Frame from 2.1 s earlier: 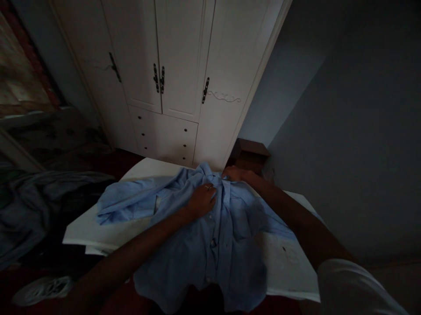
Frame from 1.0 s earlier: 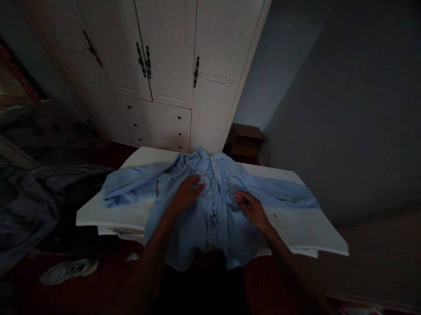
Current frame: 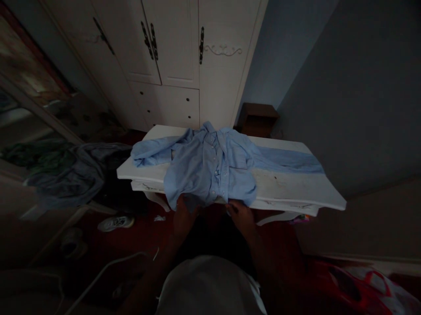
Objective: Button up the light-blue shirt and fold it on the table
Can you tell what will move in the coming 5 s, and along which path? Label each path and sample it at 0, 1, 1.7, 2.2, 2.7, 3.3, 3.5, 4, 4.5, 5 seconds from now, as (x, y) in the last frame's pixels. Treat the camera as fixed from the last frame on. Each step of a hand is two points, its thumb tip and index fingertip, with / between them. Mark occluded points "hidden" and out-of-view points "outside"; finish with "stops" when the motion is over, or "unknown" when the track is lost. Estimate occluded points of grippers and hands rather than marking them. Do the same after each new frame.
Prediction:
left hand: (198, 205)/(189, 197) (203, 213)/(201, 211) (207, 210)/(203, 207) (218, 209)/(214, 206) (220, 210)/(216, 207) (220, 212)/(222, 213) (219, 224)/(217, 228) (219, 212)/(223, 209) (221, 209)/(222, 209) (220, 209)/(222, 209)
right hand: (226, 205)/(225, 205) (225, 212)/(226, 210) (225, 214)/(225, 208) (224, 211)/(226, 204) (223, 213)/(226, 202) (222, 213)/(224, 196) (223, 212)/(226, 195) (223, 210)/(227, 196) (226, 209)/(229, 199) (227, 208)/(232, 196)

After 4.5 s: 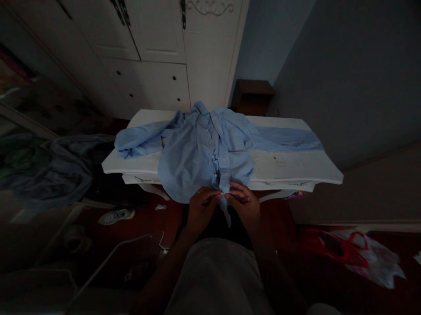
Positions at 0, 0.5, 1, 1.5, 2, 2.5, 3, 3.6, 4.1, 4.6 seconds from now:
light-blue button-up shirt: (208, 151) (207, 151) (205, 152) (206, 153) (207, 154) (205, 158) (205, 159) stops
right hand: (226, 195)/(229, 184) (227, 194)/(231, 181) (228, 196)/(230, 180) (223, 198)/(220, 181) (223, 196)/(216, 183) (224, 196)/(220, 190) (221, 202)/(220, 196) (224, 200)/(221, 197) (224, 194)/(220, 195) (225, 191)/(222, 193)

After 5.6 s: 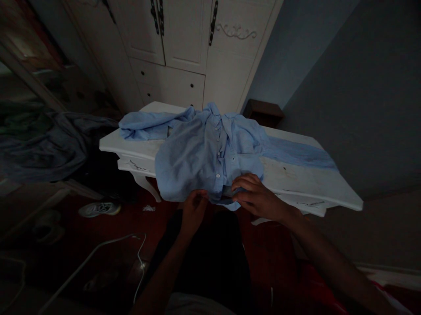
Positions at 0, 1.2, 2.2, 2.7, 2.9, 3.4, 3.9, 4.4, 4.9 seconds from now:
left hand: (208, 195)/(207, 193) (221, 194)/(215, 189) (221, 201)/(218, 197) (222, 203)/(224, 199) (220, 201)/(223, 198) (222, 200)/(224, 198) (224, 198)/(222, 193) (220, 195)/(222, 194) (220, 196)/(220, 195)
right hand: (237, 199)/(233, 203) (230, 204)/(229, 209) (231, 206)/(227, 205) (227, 202)/(223, 200) (228, 202)/(223, 198) (230, 205)/(224, 197) (226, 200)/(218, 195) (225, 198)/(220, 192) (223, 198)/(222, 195)

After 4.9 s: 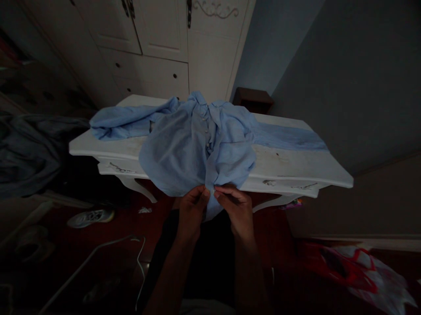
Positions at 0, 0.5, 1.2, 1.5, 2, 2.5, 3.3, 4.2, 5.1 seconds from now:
light-blue button-up shirt: (201, 144) (201, 143) (200, 143) (201, 144) (202, 144) (202, 145) (202, 146) (201, 146) (198, 154)
left hand: (211, 190)/(213, 190) (210, 190)/(210, 190) (208, 192)/(213, 194) (209, 195)/(216, 194) (215, 197)/(215, 194) (212, 195)/(213, 194) (215, 195)/(214, 194) (172, 191)/(142, 188) unknown
right hand: (216, 192)/(214, 189) (215, 192)/(215, 193) (218, 196)/(213, 195) (217, 196)/(215, 195) (221, 195)/(220, 196) (222, 194)/(220, 199) (216, 196)/(221, 194) (242, 189)/(242, 190) (235, 196)/(233, 187)

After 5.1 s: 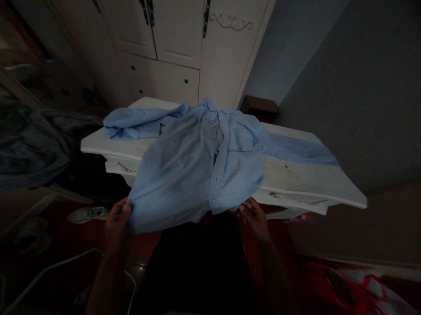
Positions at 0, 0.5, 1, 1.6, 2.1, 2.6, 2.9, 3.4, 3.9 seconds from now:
right hand: (241, 206)/(239, 197) (243, 218)/(244, 208) (252, 226)/(247, 219) (191, 227)/(189, 232) (210, 227)/(205, 223) (231, 196)/(234, 187) (227, 202)/(227, 198) (226, 199)/(226, 194) (265, 244)/(260, 237)

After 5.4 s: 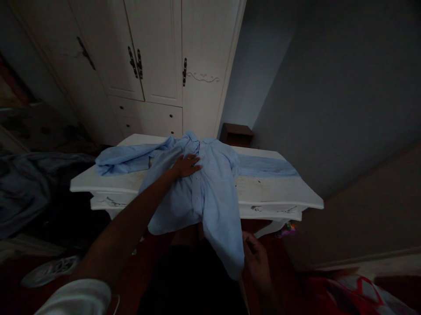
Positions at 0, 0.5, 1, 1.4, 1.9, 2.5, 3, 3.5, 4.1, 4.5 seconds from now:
left hand: (201, 167)/(199, 160) (201, 169)/(199, 159) (183, 152)/(182, 147) (177, 154)/(174, 151) (176, 153)/(174, 148) (195, 157)/(191, 161) (209, 184)/(205, 180) (189, 179)/(188, 170) (206, 221)/(191, 210) (199, 220)/(196, 225)
right hand: (241, 238)/(235, 239) (230, 246)/(226, 244) (248, 183)/(252, 172) (260, 161)/(257, 161) (253, 166)/(256, 169) (241, 180)/(245, 177) (241, 171)/(250, 172) (243, 174)/(250, 175) (246, 203)/(241, 198) (238, 226)/(233, 221)

